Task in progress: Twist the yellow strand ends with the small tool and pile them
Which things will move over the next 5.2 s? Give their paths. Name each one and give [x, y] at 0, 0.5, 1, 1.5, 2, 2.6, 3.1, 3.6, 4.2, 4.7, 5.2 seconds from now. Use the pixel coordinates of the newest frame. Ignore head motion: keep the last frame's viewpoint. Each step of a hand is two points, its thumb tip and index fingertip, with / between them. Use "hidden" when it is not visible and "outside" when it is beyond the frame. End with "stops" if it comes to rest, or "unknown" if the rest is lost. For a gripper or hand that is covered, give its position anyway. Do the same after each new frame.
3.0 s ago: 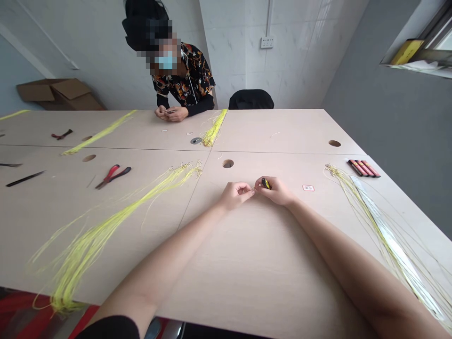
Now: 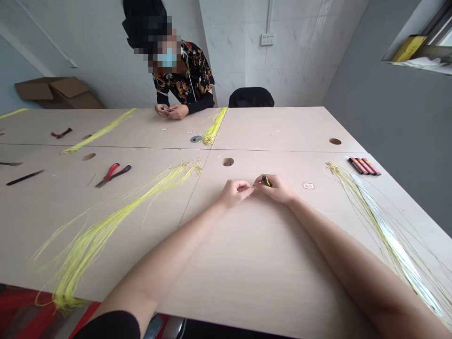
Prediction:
small black and yellow tool: [266, 181] [266, 181] [266, 180] [268, 180] [264, 183] [261, 184] [263, 180] [263, 188] stops
left hand: [254, 189]/[248, 196] [253, 187]/[247, 193] [253, 186]/[247, 193] [254, 185]/[247, 193] [254, 186]/[247, 193] [252, 186]/[246, 193] [252, 185]/[246, 192] stops
right hand: [256, 185]/[255, 188] [253, 186]/[269, 187] [258, 181]/[269, 190] [259, 182]/[271, 192] [257, 185]/[271, 190] [252, 185]/[266, 192] [258, 182]/[270, 189] [257, 175]/[262, 190] stops

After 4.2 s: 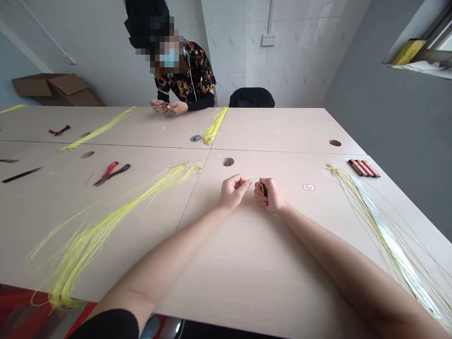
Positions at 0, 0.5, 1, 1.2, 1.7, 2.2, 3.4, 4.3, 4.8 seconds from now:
small black and yellow tool: [263, 189] [263, 189] [262, 189] [262, 190] [262, 192] [260, 192] [261, 190] [272, 179] [270, 180]
right hand: [259, 179]/[264, 192] [259, 179]/[264, 193] [257, 179]/[261, 192] [257, 182]/[262, 193] [256, 187]/[262, 196] [254, 186]/[262, 196] [254, 184]/[261, 193] [256, 179]/[255, 181] [253, 181]/[254, 184]

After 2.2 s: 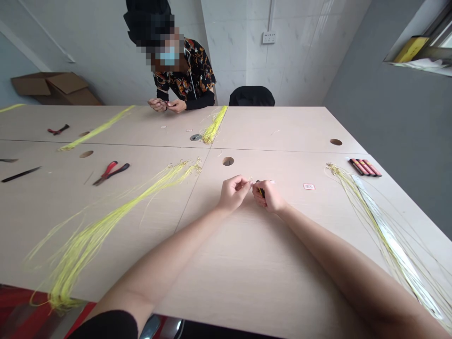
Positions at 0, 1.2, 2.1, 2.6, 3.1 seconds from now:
small black and yellow tool: [261, 191] [261, 189] [272, 179] stops
right hand: [254, 186]/[262, 195] [255, 183]/[261, 193] [256, 178]/[256, 181] stops

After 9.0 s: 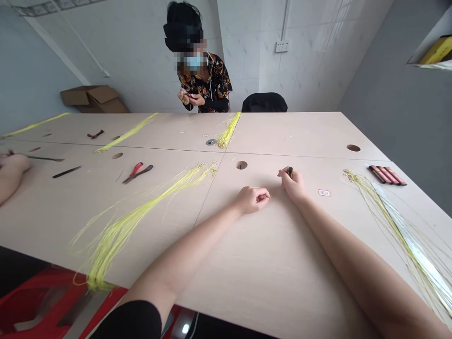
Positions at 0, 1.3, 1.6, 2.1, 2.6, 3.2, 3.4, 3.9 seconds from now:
left hand: [265, 199]/[267, 202] [206, 182]/[207, 182] [199, 177]/[199, 177] [204, 174]/[206, 175] [206, 176]/[208, 177] [202, 175]/[204, 177] stops

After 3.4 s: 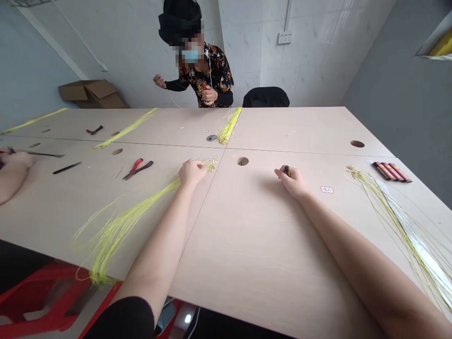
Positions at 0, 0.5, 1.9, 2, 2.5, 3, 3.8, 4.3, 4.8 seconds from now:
left hand: [203, 169]/[205, 171] [204, 171]/[204, 172] [207, 175]/[208, 177] [207, 175]/[208, 177] [206, 175]/[207, 177] [211, 177]/[212, 178] [238, 185]/[239, 186] [251, 190]/[251, 191] [244, 182]/[246, 183]

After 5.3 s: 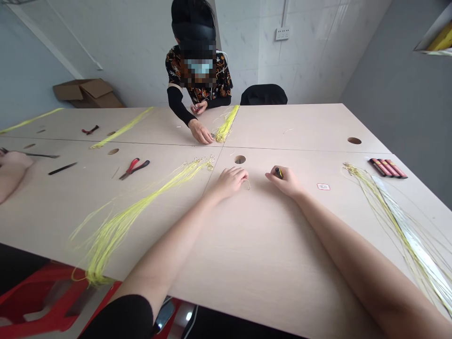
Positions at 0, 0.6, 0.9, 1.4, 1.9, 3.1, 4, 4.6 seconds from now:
small black and yellow tool: [278, 173] [265, 186] [266, 185] [267, 183] [268, 181] stops
thin yellow strand: [249, 185] [254, 187] [254, 186] stops
left hand: [242, 179]/[245, 182] [248, 182]/[251, 185] [249, 182]/[251, 185] [247, 182]/[250, 185] [248, 182]/[253, 183] [258, 190]/[255, 189] [258, 187]/[255, 191] [256, 186]/[251, 193]
right hand: [266, 175]/[274, 180] [259, 192]/[258, 192] [261, 191]/[259, 192] [262, 188]/[259, 190] [262, 186]/[260, 188] stops

